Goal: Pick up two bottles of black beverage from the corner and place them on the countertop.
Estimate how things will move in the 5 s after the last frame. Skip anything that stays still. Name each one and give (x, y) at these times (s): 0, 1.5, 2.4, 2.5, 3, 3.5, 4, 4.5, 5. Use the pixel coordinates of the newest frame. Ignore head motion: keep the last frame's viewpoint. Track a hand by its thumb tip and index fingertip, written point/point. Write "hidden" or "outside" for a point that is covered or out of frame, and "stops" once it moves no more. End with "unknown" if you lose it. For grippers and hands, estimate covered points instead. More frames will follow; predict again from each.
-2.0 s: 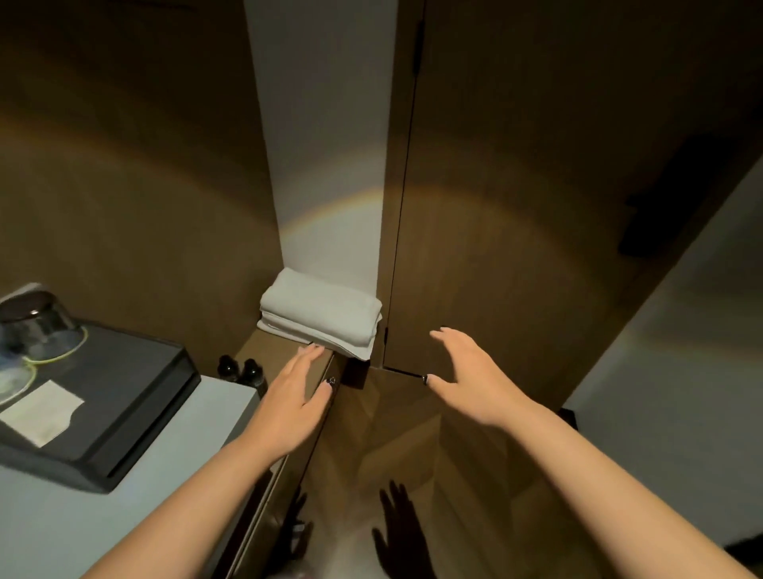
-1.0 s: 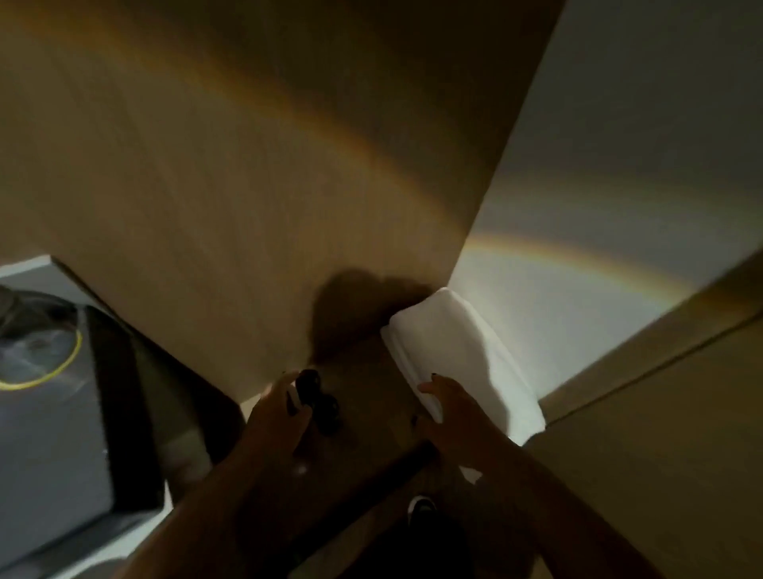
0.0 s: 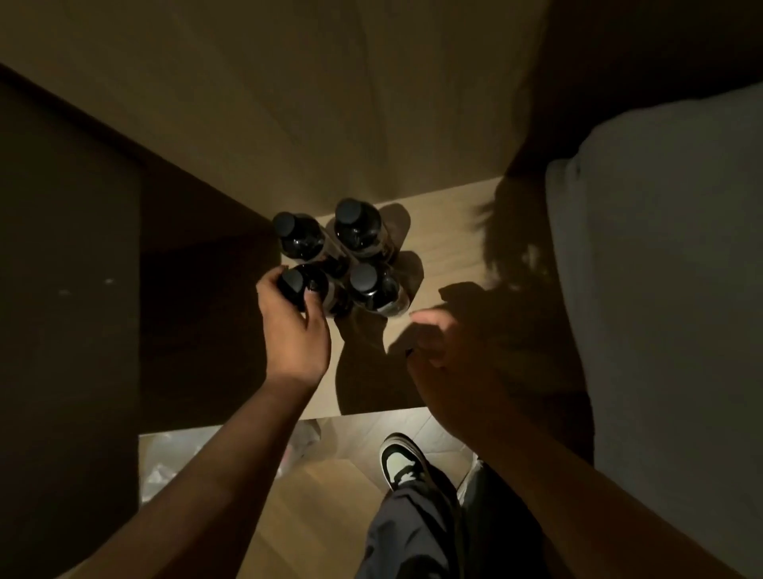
black beverage bottle: (312, 290) (295, 375) (271, 374) (266, 372) (277, 374) (222, 536) outside hidden hidden
black beverage bottle: (378, 289) (378, 289) (368, 284) (364, 283) (369, 310) (357, 434) outside outside outside
left hand: (313, 287)/(285, 260) (198, 347)/(252, 329) (286, 370)/(291, 335) (292, 368)/(271, 317) (297, 368)/(275, 344) (267, 476)/(276, 465) outside unknown
right hand: (410, 346)/(403, 318) (351, 392)/(340, 334) (357, 260)/(348, 240) (352, 257)/(346, 243) (336, 296)/(331, 281) (303, 425)/(302, 420) outside unknown

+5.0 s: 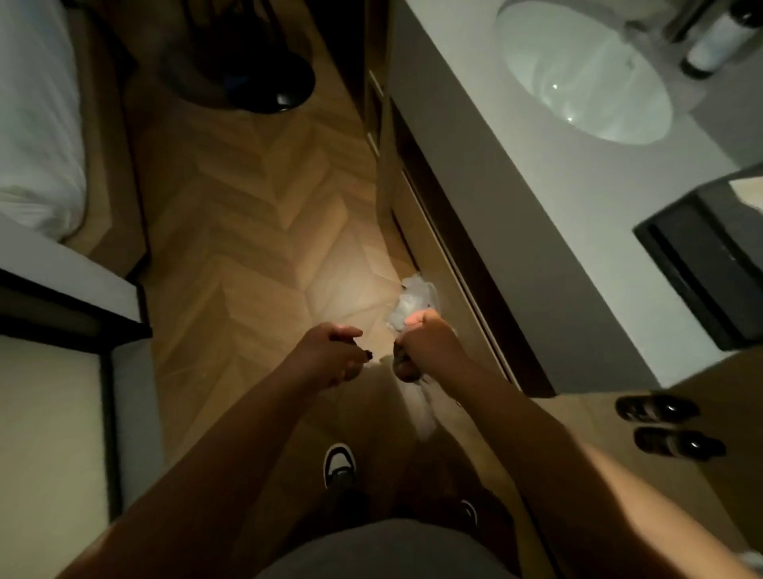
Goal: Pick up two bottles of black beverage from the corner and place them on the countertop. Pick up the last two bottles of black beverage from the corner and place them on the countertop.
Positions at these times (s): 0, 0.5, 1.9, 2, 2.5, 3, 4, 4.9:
black beverage bottle: (351, 362) (257, 194) outside outside outside outside outside hidden
black beverage bottle: (407, 361) (304, 167) outside outside outside outside outside hidden
left hand: (361, 357)/(364, 336) (271, 216)/(271, 186) outside outside outside outside outside outside
right hand: (405, 338)/(404, 323) (314, 194)/(300, 166) outside outside outside outside outside outside

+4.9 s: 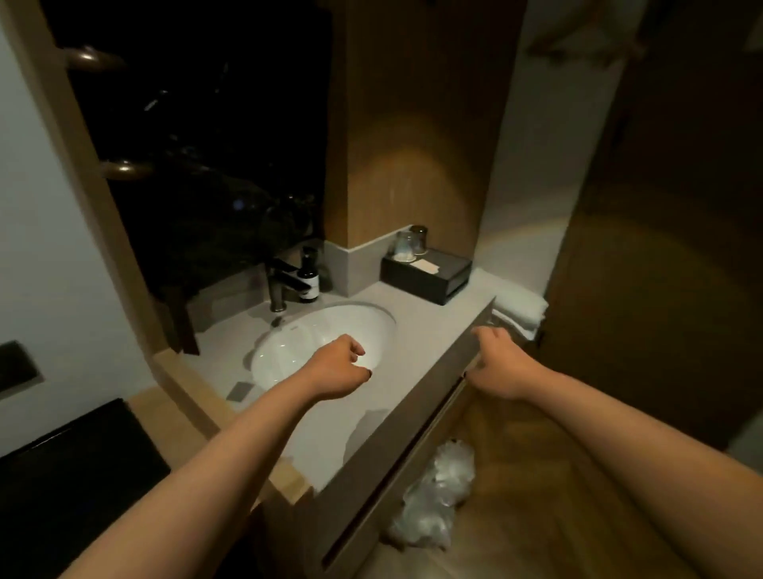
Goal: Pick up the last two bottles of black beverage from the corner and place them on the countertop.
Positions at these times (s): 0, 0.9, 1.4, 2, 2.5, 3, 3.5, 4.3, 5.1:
black beverage bottle: hidden hidden hidden hidden (439, 310) (439, 310) (435, 316) (456, 305) (466, 313)
left hand: (369, 368)/(362, 350) (506, 277)/(505, 266) (515, 272)/(508, 259) (486, 272)/(466, 262) (465, 277)/(455, 279) (452, 293)/(439, 299) (437, 313)/(426, 313) (450, 299)/(445, 304) (456, 312)/(458, 310)
right hand: (465, 371)/(472, 325) (569, 287)/(578, 271) (567, 272)/(569, 261) (520, 253)/(514, 250) (487, 262)/(479, 264) (469, 274)/(461, 277) (453, 305)/(449, 303) (466, 307)/(450, 300) (448, 312)/(434, 308)

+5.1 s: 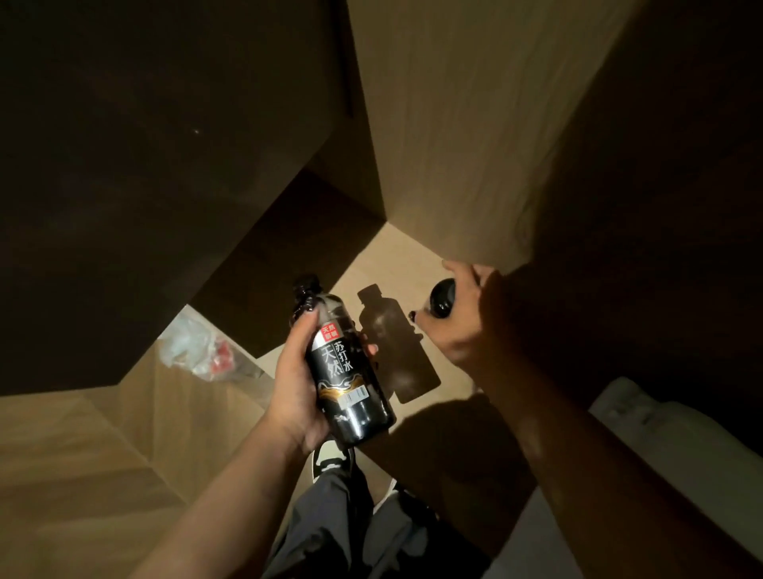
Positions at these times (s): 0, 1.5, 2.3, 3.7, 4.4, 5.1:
black beverage bottle: (341, 364) hidden hidden outside outside outside
black beverage bottle: (446, 300) outside hidden outside outside outside

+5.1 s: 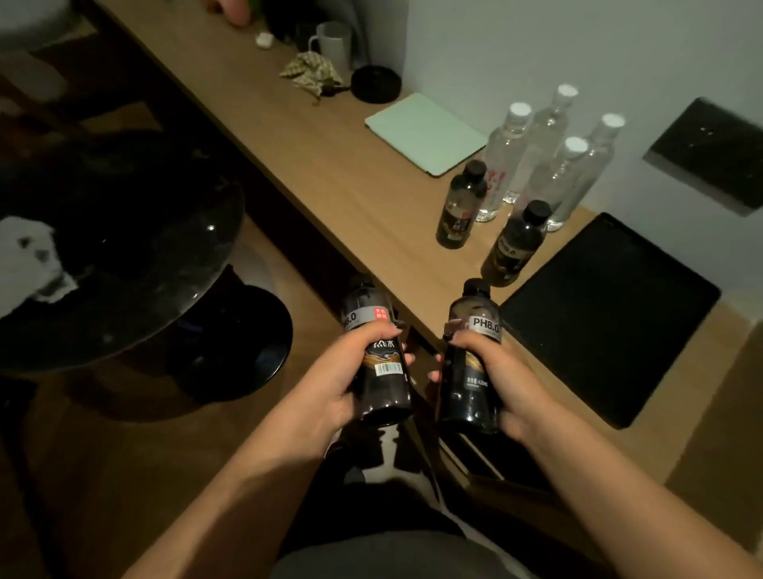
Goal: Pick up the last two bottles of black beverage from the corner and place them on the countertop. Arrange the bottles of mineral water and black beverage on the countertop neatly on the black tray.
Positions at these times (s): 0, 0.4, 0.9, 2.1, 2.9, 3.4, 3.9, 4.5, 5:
black beverage bottle: (461, 205) (461, 205) (461, 205) (443, 171) (437, 112) stops
black beverage bottle: (515, 245) (515, 245) (515, 245) (489, 221) (456, 183) stops
black beverage bottle: (376, 355) (416, 248) (438, 225) (428, 208) (434, 214) (411, 205) (403, 199) (403, 199) hidden
black beverage bottle: (471, 358) (473, 275) (485, 241) (468, 234) (472, 248) (432, 213) stops
clear water bottle with white cap: (550, 191) (550, 191) (550, 191) (550, 191) (550, 191) (550, 191) (550, 191) (553, 205) (675, 202)
clear water bottle with white cap: (584, 172) (584, 172) (584, 172) (584, 172) (584, 172) (584, 172) (584, 172) (571, 183) (571, 188)
left hand: (404, 334)/(402, 336) (436, 264)/(429, 237) (442, 249)/(459, 209) (464, 130)/(484, 121) (439, 184)/(479, 181) (418, 175)/(441, 169) (510, 91)/(531, 79) (635, 131)/(651, 130) (590, 178)/(617, 157)
right hand: (444, 342)/(449, 326) (445, 272)/(468, 261) (459, 255)/(483, 231) (499, 182)/(504, 170) (473, 227)/(498, 214) (427, 186)/(441, 170) (573, 120)/(599, 101) (584, 176)/(604, 146) (706, 168)/(736, 149)

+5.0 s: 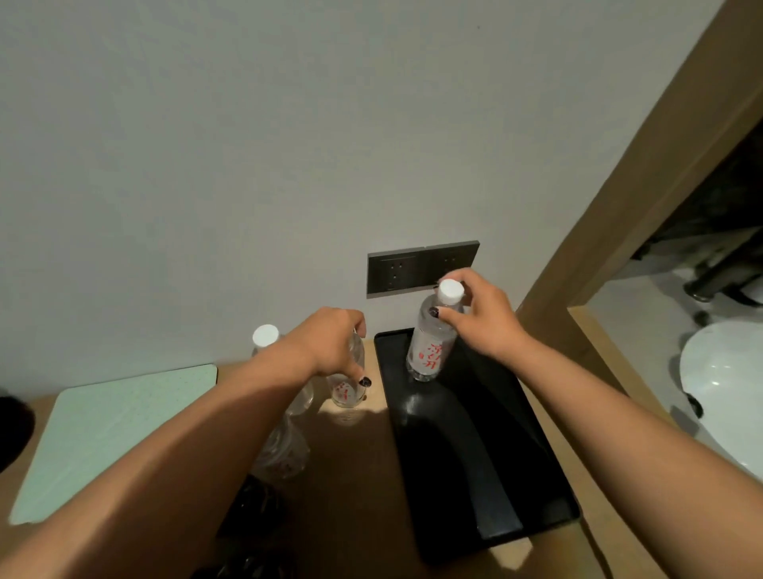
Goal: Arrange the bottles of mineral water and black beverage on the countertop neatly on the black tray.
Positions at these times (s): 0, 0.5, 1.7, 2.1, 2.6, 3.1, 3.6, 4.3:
clear water bottle with white cap: (434, 332) (435, 318) (446, 313) (452, 310) (445, 314) (450, 313) (437, 318) (437, 318)
clear water bottle with white cap: (348, 370) (349, 366) (406, 367) (482, 353) (481, 317) stops
clear water bottle with white cap: (280, 368) (280, 368) (280, 368) (280, 368) (280, 368) (280, 368) (289, 373) (349, 362)
left hand: (366, 377)/(362, 336) (371, 365)/(365, 330) (428, 339)/(405, 328) (470, 284)/(453, 259) (434, 328)/(459, 271) (444, 328)/(463, 256) (300, 322)/(292, 292) (330, 347)/(352, 323)
right hand: (437, 312)/(438, 285) (441, 303)/(436, 277) (380, 412)/(409, 357) (459, 377)/(476, 351) (457, 332)/(475, 315) (451, 328)/(470, 313) (420, 374)/(450, 351) (359, 423)/(378, 359)

